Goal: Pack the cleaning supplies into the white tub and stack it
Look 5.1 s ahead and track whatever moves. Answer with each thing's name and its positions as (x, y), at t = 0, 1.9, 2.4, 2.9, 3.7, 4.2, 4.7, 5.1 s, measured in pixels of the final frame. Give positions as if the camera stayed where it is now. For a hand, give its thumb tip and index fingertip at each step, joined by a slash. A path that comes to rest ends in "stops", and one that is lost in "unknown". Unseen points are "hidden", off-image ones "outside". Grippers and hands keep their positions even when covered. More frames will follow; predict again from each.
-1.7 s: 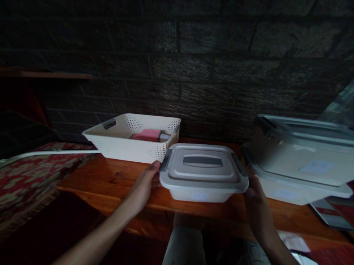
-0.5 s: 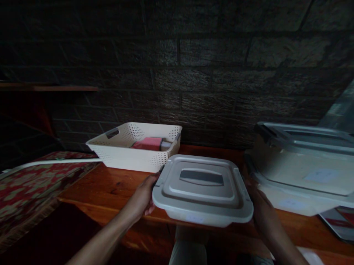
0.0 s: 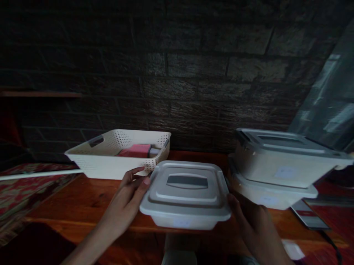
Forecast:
grey tub lid with handle: (186, 186) (279, 134) (282, 140) stops
pink cloth with grey trim: (136, 151) (136, 151) (136, 151) (136, 151) hidden hidden (140, 138) (170, 129)
left hand: (148, 182)/(154, 179) (248, 131)/(256, 130) (242, 122)/(248, 119) (179, 165)/(183, 156) (153, 142)/(150, 146) unknown
right hand: (231, 200)/(224, 191) (326, 137)/(312, 134) (350, 118)/(339, 123) (279, 184)/(261, 157) (181, 155)/(181, 148) (167, 146)/(170, 145) (175, 139)/(176, 145) (172, 131)/(172, 125)

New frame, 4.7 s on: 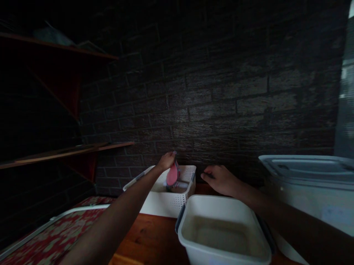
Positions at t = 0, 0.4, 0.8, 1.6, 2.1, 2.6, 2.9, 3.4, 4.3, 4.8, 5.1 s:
pink cloth with grey trim: (173, 173) (197, 166) (213, 166) (210, 190) (221, 180) (224, 171) (222, 167) (222, 164) (222, 152) (220, 150) (220, 147)
left hand: (181, 155)/(179, 156) (200, 148)/(199, 149) (202, 150)/(207, 153) (189, 153)/(189, 160) (185, 148)/(186, 157) (183, 140)/(182, 153) (183, 136)/(182, 150) (181, 135)/(181, 147) (181, 124)/(180, 138) (182, 123)/(184, 131) (180, 120)/(183, 128)
right hand: (202, 174)/(204, 179) (200, 170)/(199, 164) (210, 171)/(211, 163) (249, 171)/(247, 180) (262, 143)/(261, 156) (264, 128)/(266, 144) (260, 127)/(262, 143) (260, 123)/(260, 137) (258, 114)/(258, 120) (261, 111)/(260, 119) (262, 106)/(262, 117)

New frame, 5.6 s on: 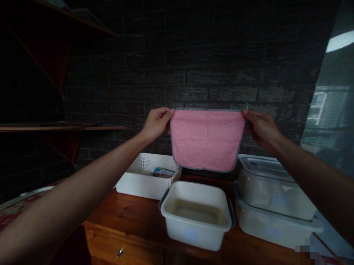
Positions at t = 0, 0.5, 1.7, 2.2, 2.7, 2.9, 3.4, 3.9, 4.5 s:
pink cloth with grey trim: (207, 140) (205, 145) (193, 158) (188, 171) (197, 176) (196, 172) (205, 157) (204, 151) (203, 148)
left hand: (175, 112)/(176, 119) (175, 115)/(175, 123) (186, 127)/(185, 131) (198, 140)/(201, 134) (196, 136)/(201, 131) (190, 134)/(195, 129) (180, 128)/(178, 133) (178, 120)/(176, 127) (178, 118)/(176, 124)
right hand: (242, 112)/(242, 119) (238, 120)/(239, 126) (210, 176)/(214, 187) (211, 158)/(206, 148) (208, 162)/(210, 167) (217, 156)/(216, 163) (229, 132)/(227, 137) (231, 123)/(230, 129) (231, 121)/(229, 127)

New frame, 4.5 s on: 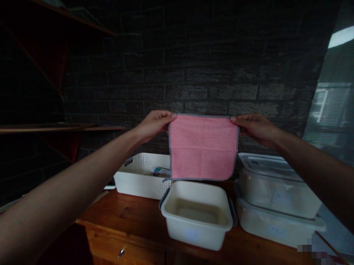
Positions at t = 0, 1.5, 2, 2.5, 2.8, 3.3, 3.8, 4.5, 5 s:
pink cloth with grey trim: (203, 147) (200, 166) (195, 169) (194, 170) (198, 168) (197, 167) (194, 177) (193, 171) (186, 198)
left hand: (177, 117)/(175, 123) (175, 134)/(171, 139) (170, 150)/(170, 154) (173, 151)/(173, 150) (173, 156)/(174, 148) (170, 157)/(168, 160) (181, 148)/(179, 154) (179, 155)/(188, 172) (191, 177)/(193, 185)
right hand: (231, 119)/(229, 125) (222, 138)/(223, 144) (222, 157)/(221, 155) (222, 150)/(224, 152) (225, 151)/(223, 148) (224, 154)/(226, 160) (218, 165)/(219, 166) (196, 177)/(192, 174) (199, 189)/(196, 182)

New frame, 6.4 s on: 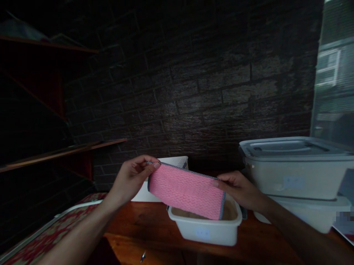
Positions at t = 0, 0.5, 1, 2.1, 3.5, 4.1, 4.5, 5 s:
pink cloth with grey trim: (187, 191) (189, 186) (190, 187) (201, 197) (209, 197) (203, 196) (211, 195) (208, 194)
left hand: (160, 166)/(160, 164) (158, 173)/(158, 170) (157, 175)/(153, 163) (163, 182)/(161, 166) (170, 187)/(171, 181) (170, 185)/(173, 182) (173, 181)/(174, 182) (171, 178)/(174, 181)
right hand: (214, 183)/(218, 196) (219, 177)/(216, 171) (220, 177)/(220, 171) (229, 175)/(227, 175) (238, 179)/(237, 176) unknown

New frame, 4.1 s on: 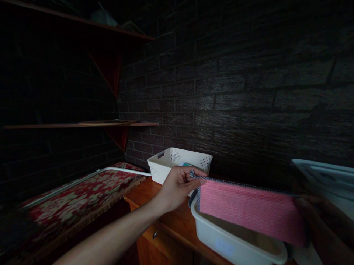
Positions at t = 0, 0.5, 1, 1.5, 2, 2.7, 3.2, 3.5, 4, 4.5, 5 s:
pink cloth with grey trim: (249, 209) (252, 210) (247, 207) (236, 193) (235, 192) (241, 204) (242, 208) (232, 197) (227, 198) (240, 189) (238, 186)
left hand: (208, 181)/(209, 178) (210, 178)/(208, 179) (207, 173)/(207, 178) (205, 165)/(203, 167) (202, 164)/(201, 166) (199, 176)/(198, 176) (202, 172)/(199, 177) (198, 163)/(202, 165) (227, 163)/(226, 154) (235, 157)/(232, 145) (238, 159)/(230, 141)

